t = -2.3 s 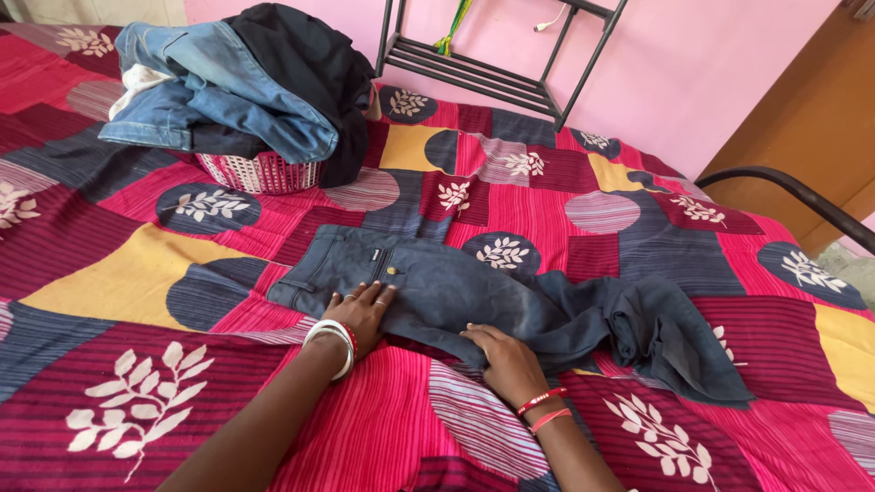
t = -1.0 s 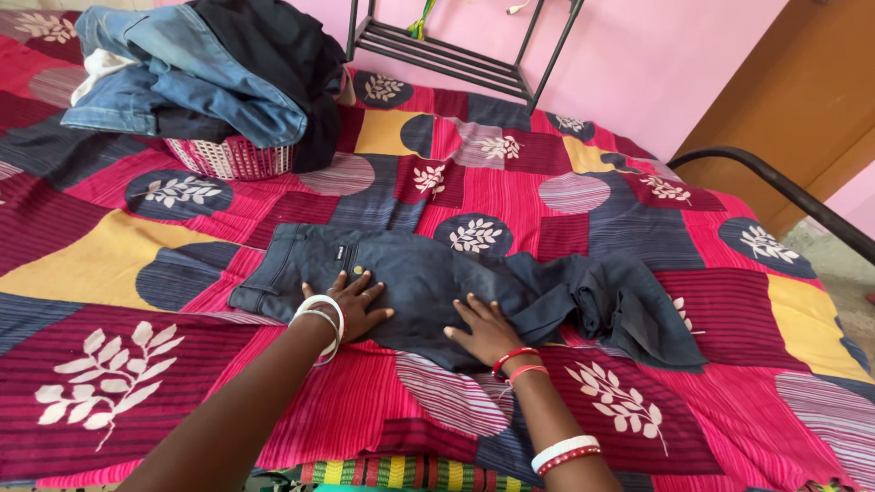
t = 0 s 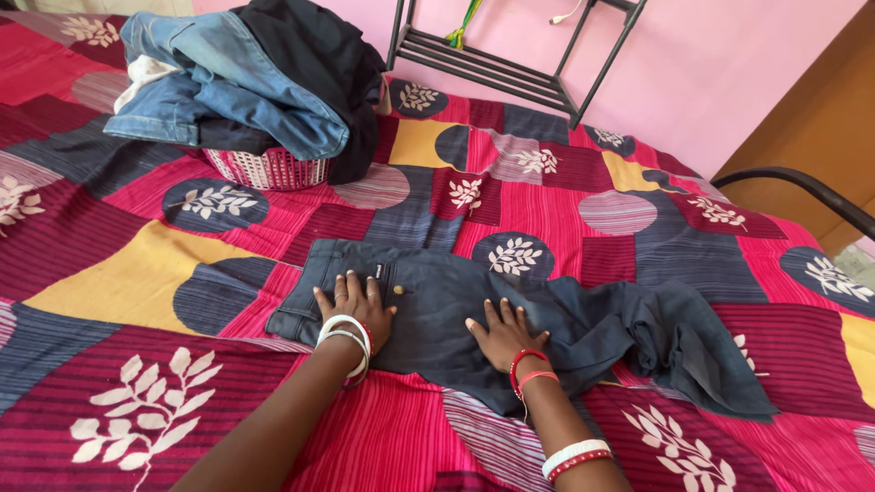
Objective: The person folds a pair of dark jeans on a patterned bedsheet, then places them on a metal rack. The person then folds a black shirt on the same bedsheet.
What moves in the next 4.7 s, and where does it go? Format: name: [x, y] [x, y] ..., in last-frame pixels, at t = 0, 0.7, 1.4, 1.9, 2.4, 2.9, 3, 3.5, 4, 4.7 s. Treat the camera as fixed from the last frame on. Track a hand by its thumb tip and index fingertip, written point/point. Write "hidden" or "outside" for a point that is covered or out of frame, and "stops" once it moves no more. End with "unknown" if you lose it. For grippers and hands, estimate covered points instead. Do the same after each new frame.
dark blue-grey jeans: [499, 312] [515, 317] [538, 322] [552, 330] [576, 332] [574, 331] [569, 325] [497, 316] stops
left hand: [393, 307]/[368, 276] [347, 298]/[301, 272] [429, 259]/[419, 264] [452, 287]/[440, 286] [477, 309]/[464, 318] [485, 315]/[469, 304] [474, 297]/[455, 286] [352, 272]/[333, 251] [477, 336]/[460, 308] [482, 347]/[457, 310]
right hand: [469, 322]/[489, 301] [443, 326]/[461, 300] [458, 277]/[438, 291] [482, 319]/[483, 309] [583, 365]/[590, 363] [585, 347]/[591, 349] [578, 334]/[585, 334] [450, 327]/[468, 340] [513, 362]/[517, 328] [567, 347]/[557, 343]

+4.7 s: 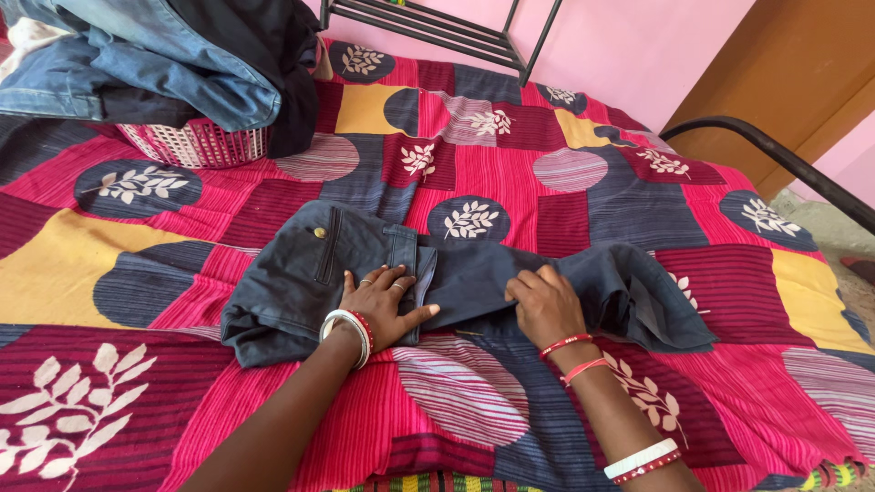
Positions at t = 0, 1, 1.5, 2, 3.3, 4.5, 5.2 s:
dark blue-grey jeans: [448, 283] [449, 283] [448, 281] [442, 283] [399, 276] [394, 269] [383, 276]
left hand: [434, 311]/[409, 277] [432, 311]/[409, 278] [437, 309]/[412, 275] [453, 318]/[436, 291] [451, 323]/[427, 265] [471, 320]/[422, 256] [452, 328]/[428, 263]
right hand: [521, 303]/[510, 300] [500, 330]/[493, 317] [526, 341]/[514, 323] [590, 306]/[628, 298] [460, 309]/[461, 300] [506, 231]/[511, 206] [501, 283]/[508, 277]

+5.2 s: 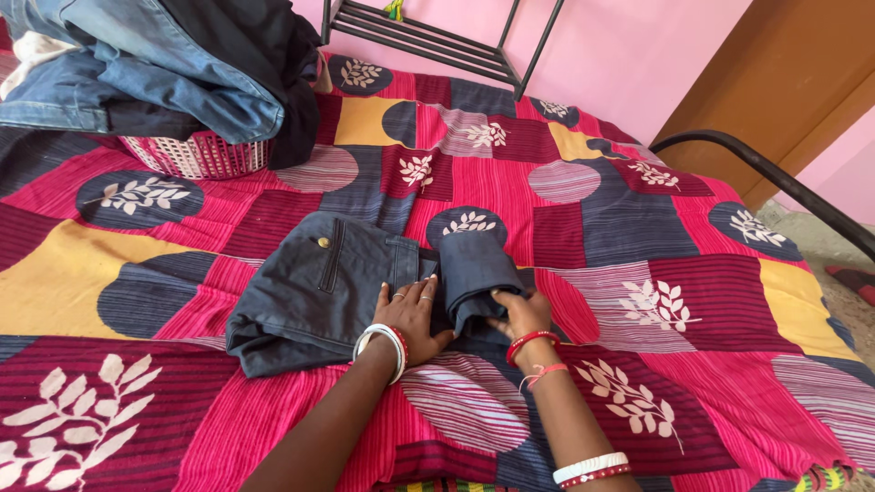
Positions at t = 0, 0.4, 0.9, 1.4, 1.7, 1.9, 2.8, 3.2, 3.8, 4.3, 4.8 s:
dark blue-grey jeans: [383, 287] [382, 283] [397, 289] [385, 281] [392, 273] [394, 277] [398, 289] [417, 276] [430, 294] [435, 293] [440, 294]
left hand: [452, 337]/[428, 274] [445, 333]/[411, 267] [401, 283]/[390, 281] [376, 240]/[369, 241] [387, 221]/[385, 219] [384, 223]/[384, 224] [387, 285]/[374, 279] [407, 262]/[399, 256] [437, 266]/[410, 264] [433, 287]/[395, 252] [438, 281]/[433, 268]
right hand: [498, 293]/[505, 287] [449, 284]/[451, 272] [500, 306]/[521, 299] [430, 308]/[437, 312] [403, 315]/[426, 300] [431, 308]/[442, 288] [470, 305]/[497, 308] [507, 288]/[524, 262] [434, 334]/[457, 259] [509, 280]/[484, 264] [549, 313]/[520, 306]

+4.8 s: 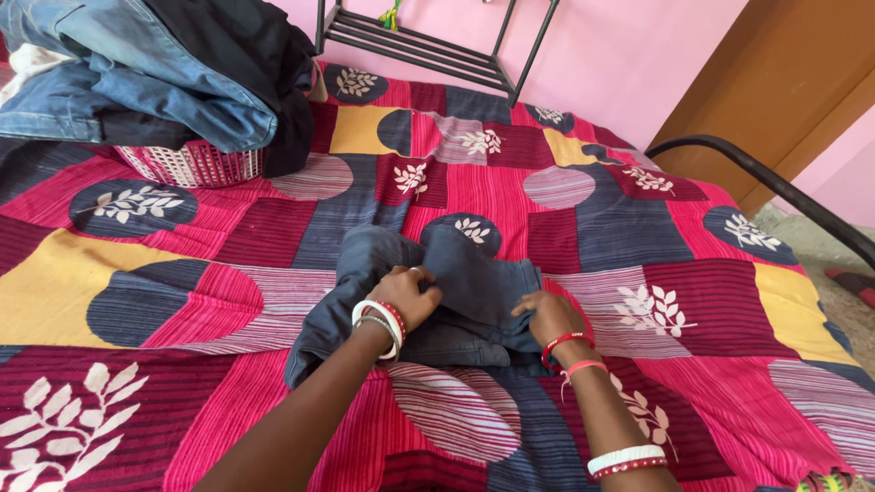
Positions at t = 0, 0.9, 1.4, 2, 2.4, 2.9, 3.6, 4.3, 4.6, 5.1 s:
dark blue-grey jeans: [435, 303] [411, 298] [409, 302] [419, 298] [422, 306] [424, 305] [399, 297] [414, 305] stops
left hand: [432, 291]/[427, 277] [356, 276]/[338, 266] [373, 299]/[355, 258] [366, 286]/[350, 266] [382, 275]/[365, 265] [390, 270]/[374, 276] [331, 263]/[319, 269] [410, 307]/[394, 264] [407, 305]/[391, 269] [400, 305]/[395, 270]
right hand: [545, 322]/[516, 315] [483, 303]/[481, 288] [443, 318]/[470, 315] [494, 278]/[506, 286] [497, 314]/[526, 305] [492, 316]/[524, 306] [467, 308]/[487, 302] [470, 281]/[493, 283] [461, 294]/[463, 269] [464, 294]/[475, 273]

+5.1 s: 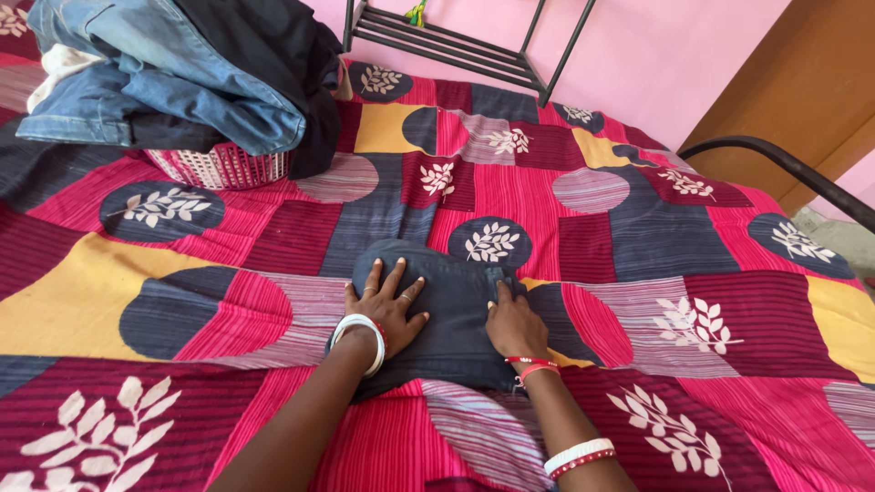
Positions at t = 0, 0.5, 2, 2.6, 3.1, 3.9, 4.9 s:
dark blue-grey jeans: [437, 317] [439, 316] [440, 315] [437, 312] [433, 315] [469, 248] [481, 199]
left hand: [427, 316]/[421, 278] [426, 315]/[420, 278] [414, 338]/[399, 296] [403, 327]/[375, 292] [369, 297]/[345, 300] [411, 227]/[390, 212] [431, 175]/[419, 163]
right hand: [492, 305]/[503, 282] [496, 328]/[510, 307] [477, 354]/[514, 317] [477, 350]/[512, 329] [498, 334]/[533, 329] [531, 264]/[563, 249] [532, 221]/[556, 210]

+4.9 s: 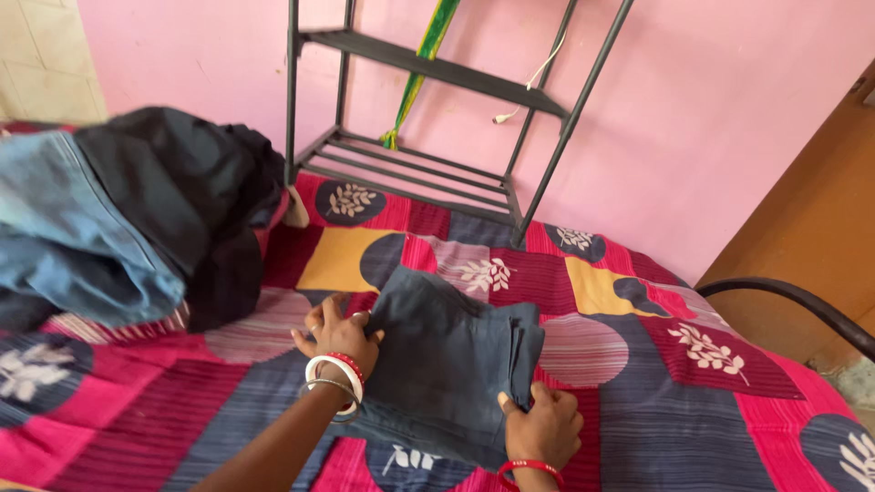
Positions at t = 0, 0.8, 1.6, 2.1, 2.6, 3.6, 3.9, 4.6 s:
dark blue-grey jeans: [440, 369] [450, 299] [481, 157] [481, 62] [493, 49] outside outside outside
left hand: [382, 338]/[371, 321] [362, 269]/[350, 242] [373, 112]/[361, 87] [373, 6]/outside outside outside outside outside
right hand: [503, 401]/[535, 386] [550, 333]/[587, 311] [592, 206]/[640, 189] [589, 125]/[640, 110] [591, 101]/[636, 92] outside outside outside

